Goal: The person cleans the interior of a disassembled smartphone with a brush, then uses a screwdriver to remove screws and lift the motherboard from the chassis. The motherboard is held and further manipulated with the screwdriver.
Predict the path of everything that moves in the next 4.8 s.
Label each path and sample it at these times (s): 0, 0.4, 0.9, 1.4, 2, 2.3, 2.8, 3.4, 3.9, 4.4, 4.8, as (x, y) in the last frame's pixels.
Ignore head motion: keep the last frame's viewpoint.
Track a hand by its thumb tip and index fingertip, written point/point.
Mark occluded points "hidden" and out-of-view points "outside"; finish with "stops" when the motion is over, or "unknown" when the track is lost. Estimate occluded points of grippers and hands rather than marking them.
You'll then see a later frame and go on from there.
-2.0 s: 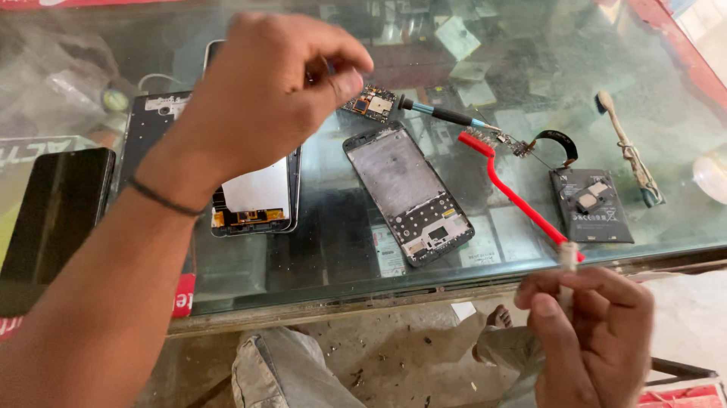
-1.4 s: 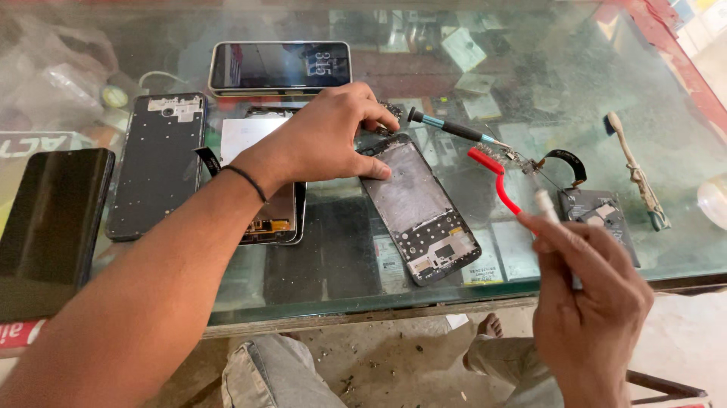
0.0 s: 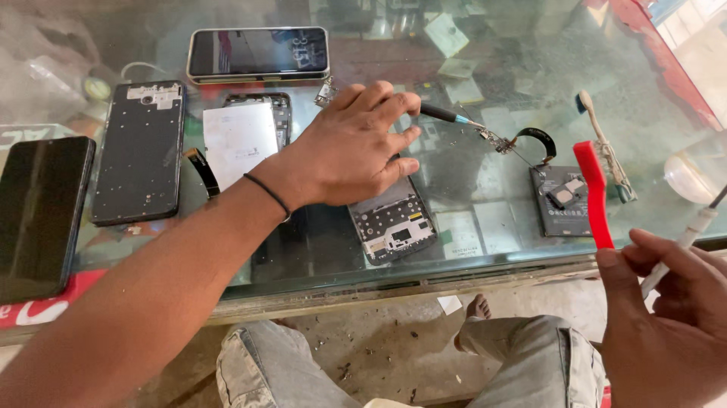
red-handled wire brush: (599, 215) (585, 221) (572, 229) (455, 211) (463, 209) (493, 197) (402, 224) (425, 272) (408, 250) (425, 273) (413, 241)
white precision screwdriver: (685, 240) (671, 246) (657, 241) (494, 192) (493, 203) stops
smartphone chassis frame: (389, 215) (389, 215) (389, 215) (389, 215) (360, 201) stops
left hand: (412, 170)/(409, 134) (444, 178)/(446, 129) (443, 151)/(450, 117) (372, 128)/(370, 112) (349, 168)/(357, 129) (349, 183)/(354, 126) (348, 186)/(354, 121) (347, 186)/(353, 121) (351, 187)/(356, 122) (348, 185)/(350, 123) (345, 186)/(349, 124)
right hand: (604, 263)/(631, 244) (597, 271)/(625, 255) (581, 258)/(607, 244) (479, 232)/(476, 206) (491, 222)/(496, 210) (498, 232)/(491, 202) (453, 283)/(425, 237) (461, 338)/(429, 264) (457, 334)/(428, 262) (458, 338)/(422, 260) (458, 322)/(430, 251)

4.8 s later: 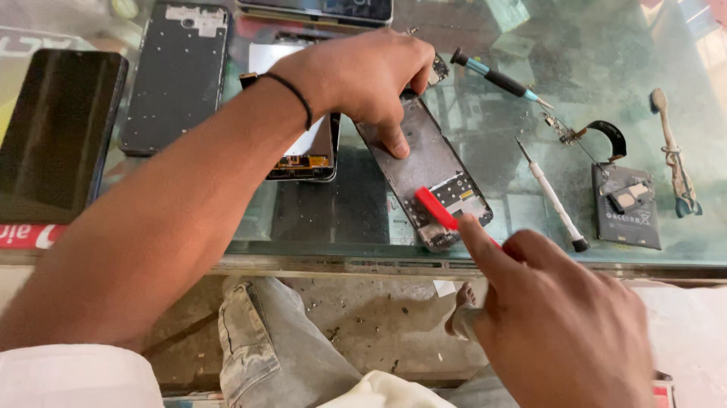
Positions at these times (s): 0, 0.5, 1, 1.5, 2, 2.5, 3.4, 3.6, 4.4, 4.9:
red-handled wire brush: (457, 226) (453, 215) (486, 192) (501, 228) (478, 205) (470, 178) (446, 202) (478, 189) (420, 196) (440, 223)
right hand: (500, 315)/(478, 239) (506, 281)/(477, 223) (516, 268)/(488, 225) (526, 281)/(497, 223) (512, 281)/(490, 226) (504, 264)/(484, 205) (491, 284)/(465, 219) (507, 264)/(479, 200) (483, 292)/(463, 227) (484, 292)/(452, 210)

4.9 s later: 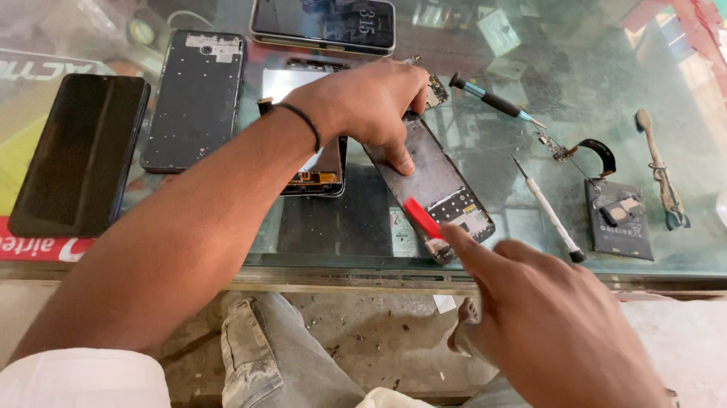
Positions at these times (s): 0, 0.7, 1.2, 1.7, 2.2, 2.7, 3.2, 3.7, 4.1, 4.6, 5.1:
red-handled wire brush: (435, 231) (407, 190) (523, 223) (577, 223) (566, 231) (512, 331) (564, 246) (498, 290) (489, 290) (527, 282) (548, 250)
smartphone chassis frame: (427, 187) (428, 184) (431, 188) (495, 188) (473, 185) (420, 297) (474, 182) (451, 171) (451, 172) (467, 149) (478, 148)
left hand: (401, 171)/(411, 105) (404, 171)/(413, 103) (402, 174)/(422, 106) (467, 83)/(459, 63) outside/(426, 29) outside/(421, 31) (458, 147)/(471, 118) (445, 127)/(421, 119) (448, 138)/(463, 101) (438, 138)/(519, 66) (443, 134)/(530, 58)
right hand: (478, 296)/(447, 219) (465, 279)/(443, 210) (506, 264)/(545, 210) (536, 253)/(561, 234) (519, 250)/(541, 235) (495, 297)/(497, 258) (521, 256)/(512, 242) (475, 268)/(490, 268) (448, 270)/(472, 264) (447, 271)/(492, 242) (492, 249)/(487, 225)

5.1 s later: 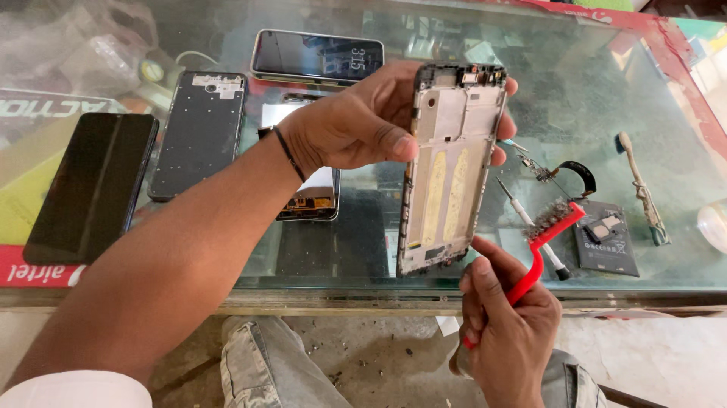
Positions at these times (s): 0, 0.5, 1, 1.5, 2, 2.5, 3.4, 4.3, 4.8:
red-handled wire brush: (535, 266) (515, 264) (516, 260) (497, 292) (499, 238) (501, 232) (476, 274) (495, 205) (479, 229)
smartphone chassis frame: (451, 170) (456, 181) (469, 186) (446, 190) (461, 191) (461, 190) (452, 190) stops
left hand: (414, 159)/(495, 89) (466, 162)/(480, 115) (466, 142)/(477, 119) (456, 121)/(469, 114) (475, 133)/(481, 117) (475, 129)/(477, 116) (465, 124)/(471, 112) (469, 127)/(478, 111) (464, 122)/(468, 105)
right hand: (481, 266)/(476, 243) (467, 268)/(461, 247) (511, 277)/(485, 242) (498, 341)/(505, 292) (497, 290)/(509, 238) (504, 292)/(512, 237) (477, 304)/(485, 248) (495, 268)/(505, 217) (479, 275)/(484, 222)

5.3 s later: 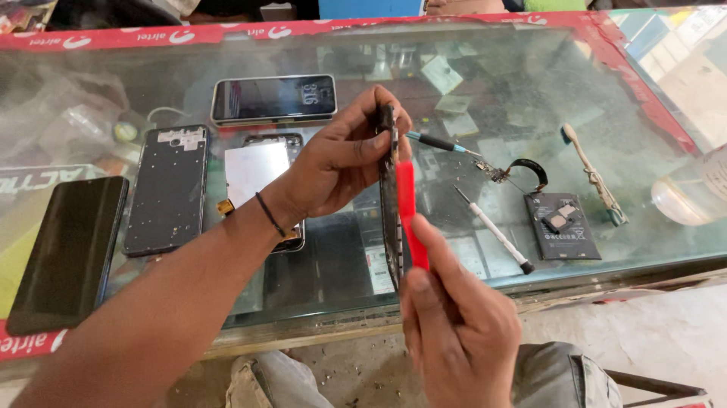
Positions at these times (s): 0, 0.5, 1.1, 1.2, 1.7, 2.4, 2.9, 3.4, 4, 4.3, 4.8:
red-handled wire brush: (411, 232) (421, 297) (415, 307) (407, 247) (435, 339) (385, 295) (455, 261) (482, 222) (425, 304) (420, 233) (411, 243)
smartphone chassis frame: (390, 198) (392, 194) (385, 183) (386, 190) (381, 185) (353, 166) (365, 175) (403, 177) (372, 155) (382, 171) (376, 168)
left hand: (387, 135)/(392, 127) (388, 137)/(396, 122) (382, 127)/(389, 117) (383, 127)/(387, 117) (365, 121)/(378, 115) (336, 86)/(354, 86) (350, 104)/(367, 91) (393, 117)/(403, 87) (344, 74)/(370, 92) (357, 76)/(380, 96) (354, 80)/(372, 95)
right hand: (418, 277)/(422, 226) (426, 320)/(429, 274) (419, 338)/(423, 292) (415, 288)/(419, 239) (439, 373)/(440, 324) (401, 322)/(407, 291) (434, 273)/(462, 239) (416, 245)/(478, 199) (434, 349)/(439, 298) (423, 280)/(429, 228) (420, 287)/(431, 236)

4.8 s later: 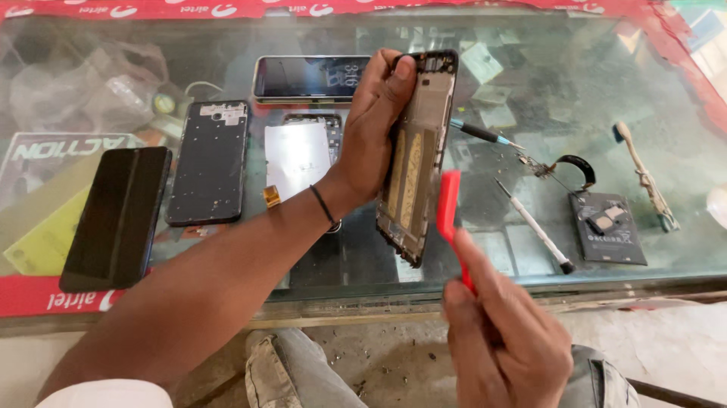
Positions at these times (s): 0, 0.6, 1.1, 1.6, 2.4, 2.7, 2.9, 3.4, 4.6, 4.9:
red-handled wire brush: (451, 238) (460, 232) (480, 261) (562, 240) (529, 230) (557, 257) (510, 259) (509, 234) (514, 232) (555, 275)
smartphone chassis frame: (416, 159) (424, 168) (437, 168) (485, 159) (490, 170) (449, 118) (433, 122) (444, 126) (449, 190) (434, 199)
left hand: (403, 65)/(418, 82) (413, 72)/(426, 89) (427, 84)/(431, 88) (458, 176)/(434, 171) (459, 177)/(455, 171) (431, 94)/(413, 70) (399, 69)/(390, 51) (406, 79)/(396, 58) (439, 120)/(433, 103) (421, 134)/(423, 123)
right hand: (457, 283)/(473, 233) (468, 273)/(486, 222) (484, 324)/(499, 272) (537, 292)/(582, 232) (505, 280)/(534, 218) (540, 314)/(565, 262) (505, 301)/(527, 259) (478, 276)/(509, 239) (487, 260)/(484, 270) (527, 294)/(570, 258)

